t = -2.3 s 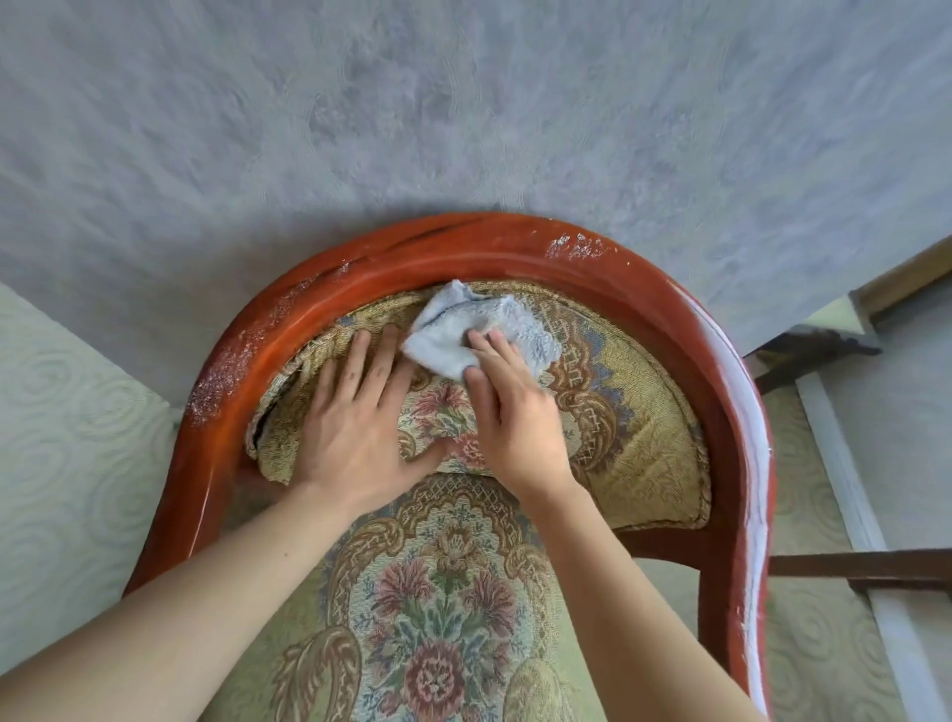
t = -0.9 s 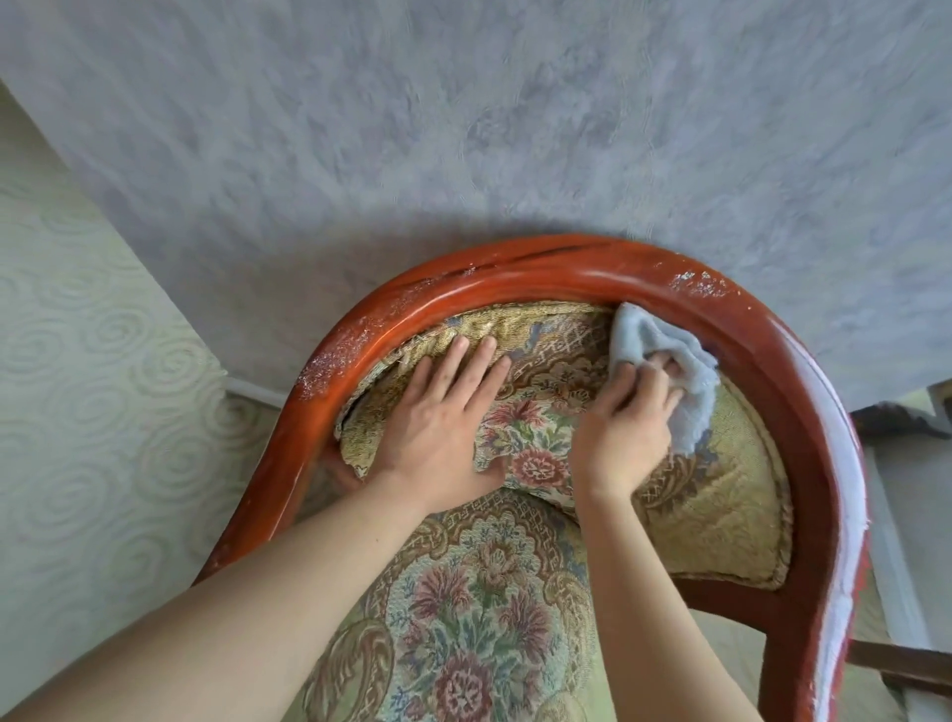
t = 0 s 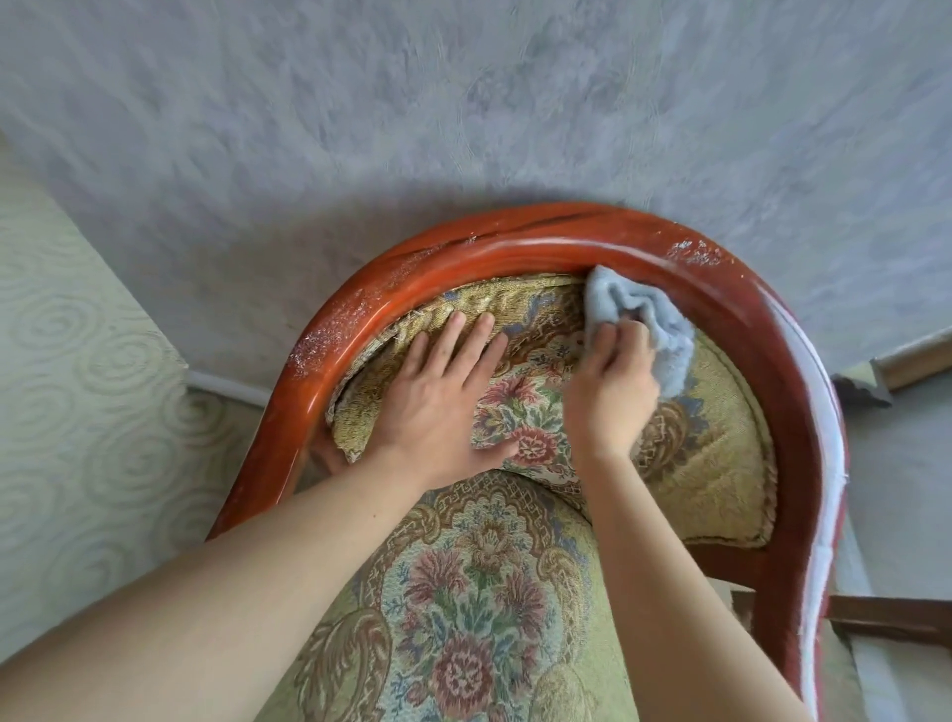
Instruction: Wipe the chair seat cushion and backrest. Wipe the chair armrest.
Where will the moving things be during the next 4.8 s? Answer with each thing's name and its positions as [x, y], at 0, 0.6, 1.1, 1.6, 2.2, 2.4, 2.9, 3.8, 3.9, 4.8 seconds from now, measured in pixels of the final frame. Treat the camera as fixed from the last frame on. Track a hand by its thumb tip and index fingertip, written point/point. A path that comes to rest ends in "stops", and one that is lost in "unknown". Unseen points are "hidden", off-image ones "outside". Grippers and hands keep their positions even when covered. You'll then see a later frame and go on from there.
small gray cleaning cloth: [637, 327] [618, 457] [364, 682] outside [128, 640] [163, 576] [179, 546] [317, 288] [377, 242] [581, 203]
left hand: [524, 438]/[495, 328] [454, 535]/[418, 410] outside outside outside outside outside [308, 438]/[271, 438] [320, 406]/[286, 406] [349, 364]/[311, 358]
right hand: [614, 325]/[601, 345] [664, 446]/[650, 476] [412, 646]/[390, 701] outside [118, 702]/[125, 629] [143, 633]/[163, 581] [170, 599]/[170, 551] [290, 334]/[310, 318] [341, 272]/[366, 257] [562, 223]/[577, 186]

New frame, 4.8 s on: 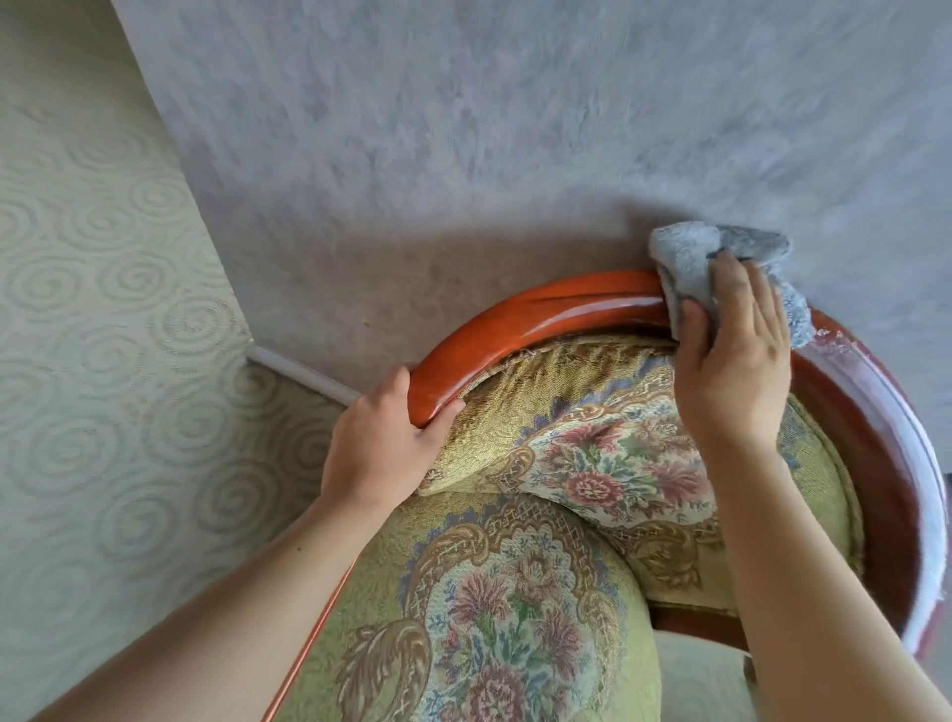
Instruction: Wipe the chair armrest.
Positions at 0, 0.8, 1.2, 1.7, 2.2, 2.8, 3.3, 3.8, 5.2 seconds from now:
small gray cleaning cloth: [729, 280] [706, 287] [656, 286] [866, 366] [577, 297] [459, 347] [656, 283] [878, 352] outside
left hand: [460, 395]/[420, 380] [459, 397]/[417, 392] [463, 396]/[417, 389] [459, 397]/[415, 401] [463, 398]/[417, 392] [437, 403]/[414, 401] [465, 396]/[419, 382] [494, 409]/[427, 385] [912, 610]/[922, 544]
right hand: [707, 297]/[726, 261] [675, 317]/[691, 274] [616, 315]/[637, 274] [834, 372]/[867, 345] [564, 344]/[569, 302] [450, 396]/[437, 355] [610, 315]/[626, 280] [835, 370]/[852, 346] outside

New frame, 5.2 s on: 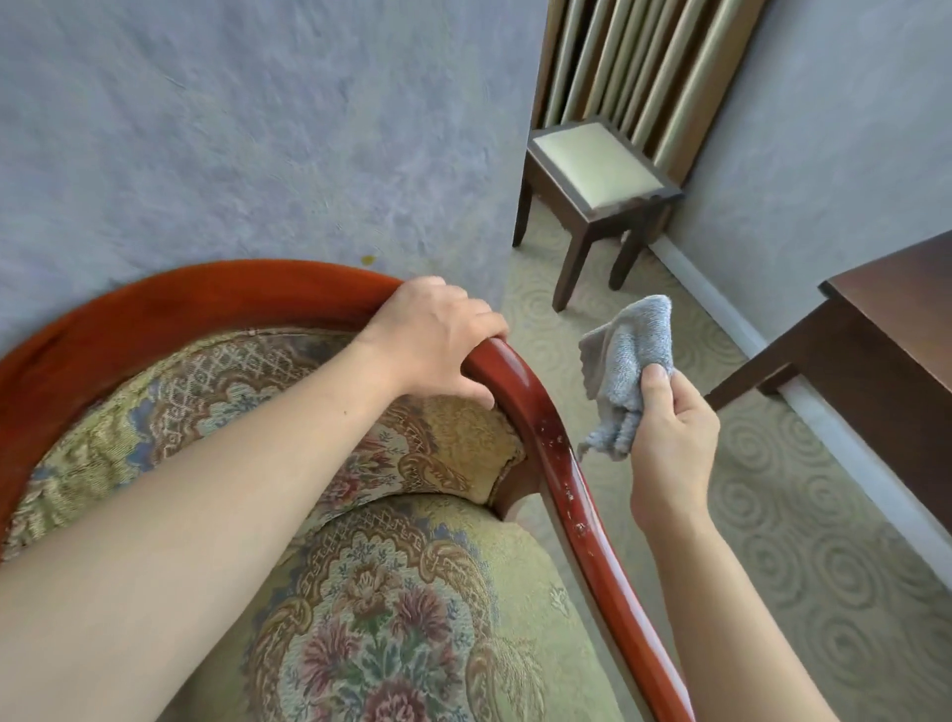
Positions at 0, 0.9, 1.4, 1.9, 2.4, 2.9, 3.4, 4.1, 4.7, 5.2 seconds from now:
small gray cleaning cloth: [626, 369] [612, 550] [580, 454] [618, 549] [680, 669] [638, 587] outside [657, 634] [581, 461] outside
left hand: [502, 403]/[495, 335] [512, 411]/[483, 341] [508, 406]/[487, 334] [529, 436]/[516, 359] [545, 481]/[548, 408] [545, 483]/[547, 411] [544, 479]/[544, 409] [543, 479]/[544, 409] [538, 475]/[537, 406] [543, 476]/[545, 406]
right hand: [652, 370]/[639, 413] [609, 560]/[614, 576] [550, 478]/[586, 460] [565, 548]/[611, 532] [649, 686]/[684, 661] [601, 593]/[640, 577] outside [640, 663]/[672, 639] [563, 501]/[592, 471] outside

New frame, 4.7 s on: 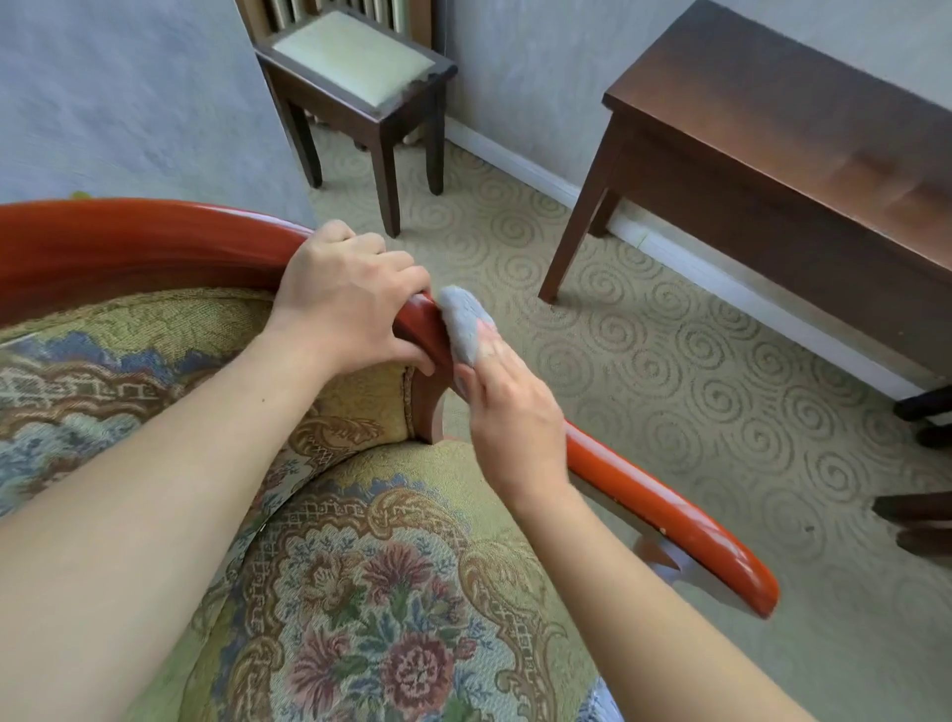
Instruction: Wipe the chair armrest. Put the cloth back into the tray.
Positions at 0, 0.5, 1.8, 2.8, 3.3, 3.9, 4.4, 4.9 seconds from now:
small gray cleaning cloth: [470, 330] [718, 515] [498, 363] [581, 429] hidden hidden hidden hidden
left hand: [436, 364]/[401, 297] [441, 362]/[410, 294] [438, 362]/[408, 296] [526, 480]/[524, 385] outside unknown
right hand: [471, 376]/[485, 335] [698, 535]/[721, 500] [497, 403]/[509, 362] [549, 457]/[536, 489] outside unknown

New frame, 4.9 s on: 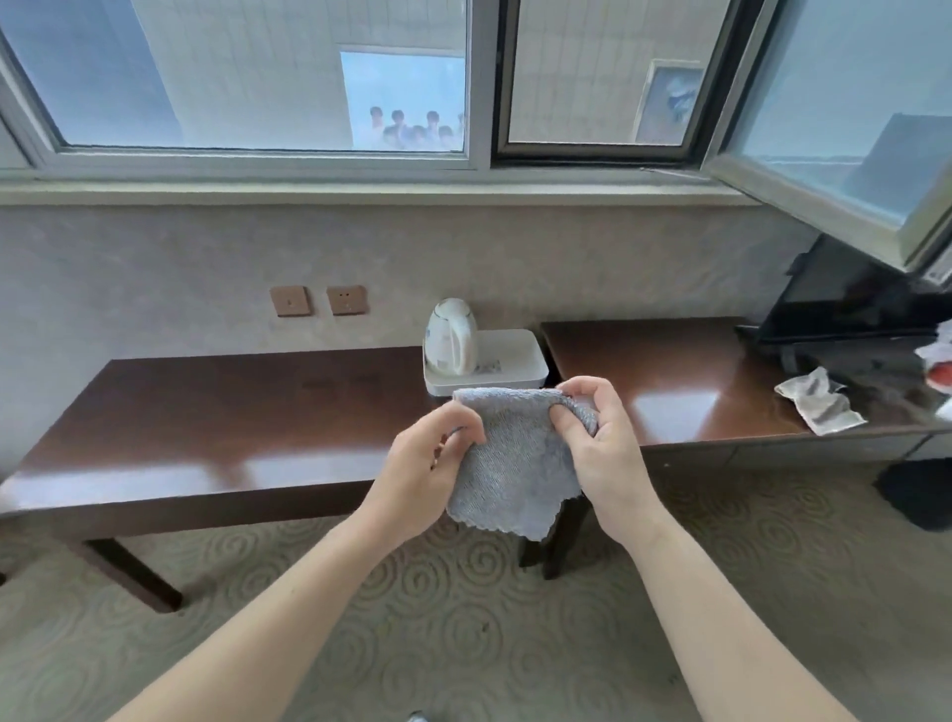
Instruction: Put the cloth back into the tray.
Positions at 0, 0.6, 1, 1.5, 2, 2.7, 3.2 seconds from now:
small gray cleaning cloth: [516, 457] [517, 343] [537, 328] [525, 343] [510, 360] [510, 355] [520, 320]
left hand: [465, 433]/[481, 433] [500, 361]/[507, 311] [524, 351]/[516, 313] [509, 353]/[504, 331] [502, 371]/[494, 350] [507, 374]/[496, 344] [509, 314]/[493, 294]
right hand: [553, 406]/[557, 392] [540, 355]/[536, 329] [561, 333]/[554, 317] [546, 343]/[536, 336] [521, 367]/[522, 347] [509, 371]/[514, 341] [529, 312]/[533, 292]

